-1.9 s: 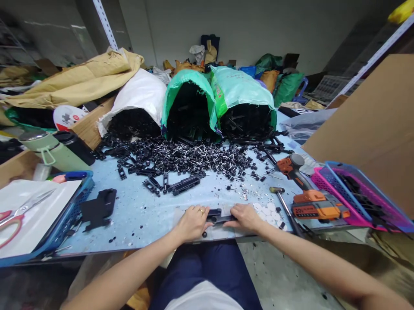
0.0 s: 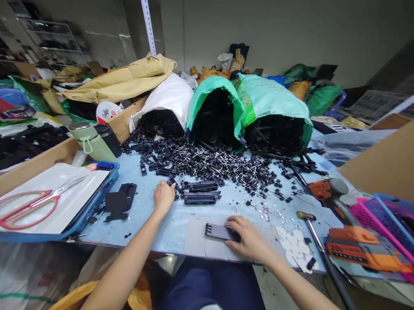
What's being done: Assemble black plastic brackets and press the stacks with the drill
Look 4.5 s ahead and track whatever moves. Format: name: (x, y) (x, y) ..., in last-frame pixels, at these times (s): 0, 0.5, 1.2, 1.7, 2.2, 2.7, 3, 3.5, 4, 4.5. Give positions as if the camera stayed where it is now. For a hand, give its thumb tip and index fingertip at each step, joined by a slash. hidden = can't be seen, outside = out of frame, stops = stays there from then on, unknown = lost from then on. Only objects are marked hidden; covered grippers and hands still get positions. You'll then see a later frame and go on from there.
black plastic bracket bar: (221, 232) (217, 231) (218, 229) (234, 235) (233, 221) (229, 228) (224, 226) (211, 227) stops
short black plastic link: (170, 183) (171, 179) (173, 181) (211, 214) (215, 225) (212, 223) hidden hidden hidden hidden
forked black plastic arm: hidden hidden hidden hidden hidden hidden hidden (268, 183) (260, 253) (259, 246)
left hand: (173, 184)/(164, 184) (178, 183)/(169, 181) (180, 187)/(173, 185) (216, 216)/(215, 205) (219, 224)/(221, 210) (214, 223)/(218, 206) (220, 224)/(230, 222) (219, 217)/(216, 201) (225, 230)/(229, 220) (220, 230)/(227, 223)
right hand: (227, 243)/(223, 227) (212, 237)/(211, 220) (211, 236)/(211, 219) (229, 224)/(221, 207) (227, 224)/(222, 205) (233, 200)/(228, 190) (259, 160)/(264, 157) (271, 192)/(271, 199) (249, 252)/(249, 252) (241, 251)/(245, 242)

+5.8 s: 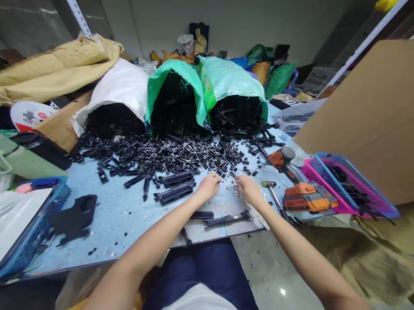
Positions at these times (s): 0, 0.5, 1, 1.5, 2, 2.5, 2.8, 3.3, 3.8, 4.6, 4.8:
black plastic bracket bar: (199, 215) (199, 215) (197, 216) (202, 216) (203, 221) (202, 270) (199, 260) (169, 200) stops
black plastic bracket bar: hidden hidden hidden hidden hidden hidden hidden hidden (198, 143) (203, 214) (200, 218)
short black plastic link: (146, 188) (146, 188) (146, 188) (146, 188) (146, 188) (146, 188) (146, 188) (146, 188) (142, 181) (179, 210) (183, 212)
forked black plastic arm: (227, 220) (227, 220) (227, 220) (211, 226) (212, 225) (220, 273) hidden hidden hidden hidden hidden
left hand: (218, 184)/(221, 184) (172, 212)/(175, 213) (179, 218)/(184, 212) (205, 232)/(205, 213) (213, 232)/(207, 217) (190, 248)/(195, 252) (184, 273)/(197, 229) (169, 195)/(167, 186) (146, 186)/(145, 187) (180, 212)/(180, 212) (184, 212)/(182, 204)
right hand: (234, 183)/(232, 182) (222, 193)/(221, 192) (214, 213)/(215, 217) (218, 227)/(210, 213) (223, 227)/(212, 215) (227, 257)/(221, 250) (191, 214)/(188, 200) (195, 135)/(199, 134) (198, 145)/(198, 141) (204, 219)/(200, 206) (195, 200)/(190, 192)

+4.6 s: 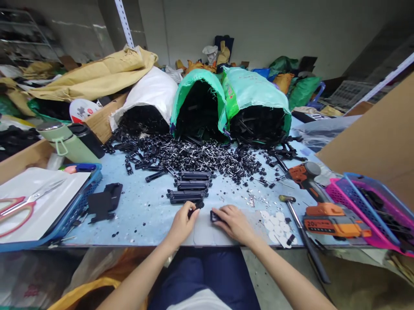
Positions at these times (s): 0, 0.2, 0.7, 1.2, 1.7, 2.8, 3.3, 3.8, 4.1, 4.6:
black plastic bracket bar: (219, 217) (216, 220) (215, 219) (211, 220) (205, 220) (201, 218) (198, 222) (212, 216) stops
short black plastic link: (195, 208) (200, 211) (203, 210) (193, 219) hidden hidden hidden (199, 233) stops
forked black plastic arm: hidden hidden hidden hidden hidden (237, 233) (233, 228) (240, 223) stops
left hand: (197, 211)/(196, 211) (202, 212)/(199, 203) (203, 213)/(205, 199) (197, 220)/(193, 203) (198, 220)/(208, 214) (220, 224)/(218, 209) (216, 235)/(215, 219) (229, 194)/(230, 187) (232, 174)/(234, 174) (193, 209)/(192, 207)
right hand: (220, 222)/(216, 209) (213, 202)/(208, 193) (212, 213)/(208, 197) (226, 182)/(222, 177) (278, 156)/(282, 156) (232, 240)/(232, 230) (227, 235)/(231, 230) (235, 231)/(237, 225) (247, 197)/(245, 195) (239, 204)/(237, 202)

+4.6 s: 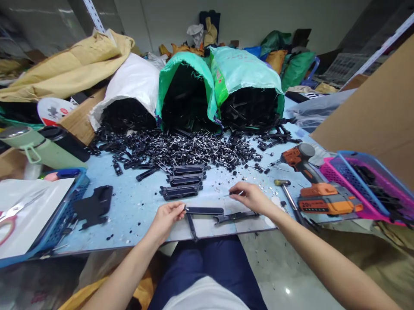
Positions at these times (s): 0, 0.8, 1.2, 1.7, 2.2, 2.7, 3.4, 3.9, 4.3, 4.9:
black plastic bracket bar: (204, 210) (204, 212) (205, 211) (211, 214) (212, 258) (187, 213) (180, 203) stops
black plastic bracket bar: hidden hidden hidden hidden hidden hidden (191, 123) (230, 212) (218, 208) (213, 215)
short black plastic link: hidden hidden hidden hidden hidden hidden (131, 180) (197, 219) (194, 213) (195, 215)
forked black plastic arm: (236, 217) (236, 217) (236, 217) (223, 219) (225, 265) hidden hidden hidden hidden hidden
left hand: (185, 205)/(185, 203) (189, 206)/(193, 207) (191, 208)/(193, 204) (221, 224)/(218, 208) (202, 236)/(202, 240) (203, 224)/(195, 200) (137, 180)/(133, 179) (197, 223)/(198, 223) (195, 216)/(194, 202) (199, 214)/(201, 200)
right hand: (233, 194)/(230, 193) (223, 210)/(220, 212) (225, 220)/(219, 208) (228, 222)/(220, 208) (229, 244)/(230, 241) (189, 171)/(187, 167) (196, 128)/(197, 125) (225, 226)/(223, 218) (216, 206)/(209, 193) (209, 220)/(204, 200)

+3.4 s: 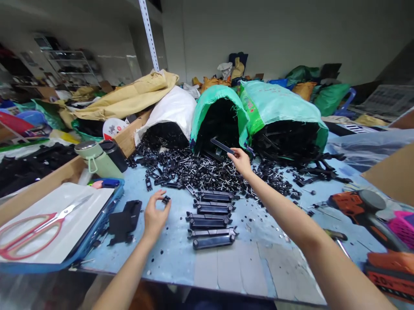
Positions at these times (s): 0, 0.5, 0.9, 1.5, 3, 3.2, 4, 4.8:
black plastic bracket bar: (224, 147) (269, 263) (256, 255) (254, 267) (224, 250) (226, 258) (228, 260) (238, 262)
short black plastic link: (165, 200) (229, 264) (231, 256) (237, 262) (223, 271) (223, 283) hidden (241, 281)
forked black plastic arm: hidden hidden hidden hidden hidden (316, 195) outside (319, 307)
left hand: (169, 200)/(165, 198) (228, 268)/(228, 268) (230, 260)/(226, 239) (238, 261)/(239, 241) (222, 254)/(229, 243) (224, 261)/(230, 249) (242, 294)/(245, 255) (276, 260)/(274, 237)
right hand: (230, 153)/(231, 150) (265, 283)/(260, 269) (256, 252)/(244, 231) (250, 272)/(241, 241) unknown

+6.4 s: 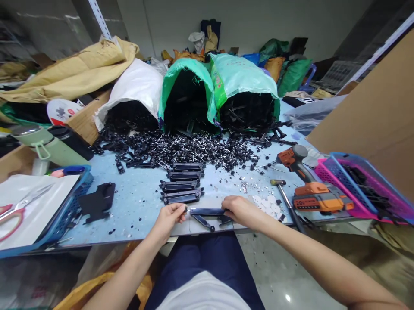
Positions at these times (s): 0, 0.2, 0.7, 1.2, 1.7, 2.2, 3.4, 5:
black plastic bracket bar: (208, 212) (208, 212) (209, 212) (208, 213) (214, 215) (215, 217) (210, 247) hidden
left hand: (187, 206)/(187, 209) (191, 205)/(191, 209) (194, 205)/(193, 211) (192, 210)/(189, 205) (223, 223)/(223, 207) (224, 224)/(222, 210) (200, 239)/(198, 247) (201, 180)/(190, 171)
right hand: (227, 212)/(226, 213) (227, 211)/(225, 212) (228, 211)/(225, 212) (228, 211)/(225, 210) (232, 210)/(229, 211) (230, 222)/(224, 207) (221, 236)/(232, 233) (277, 169)/(284, 171)

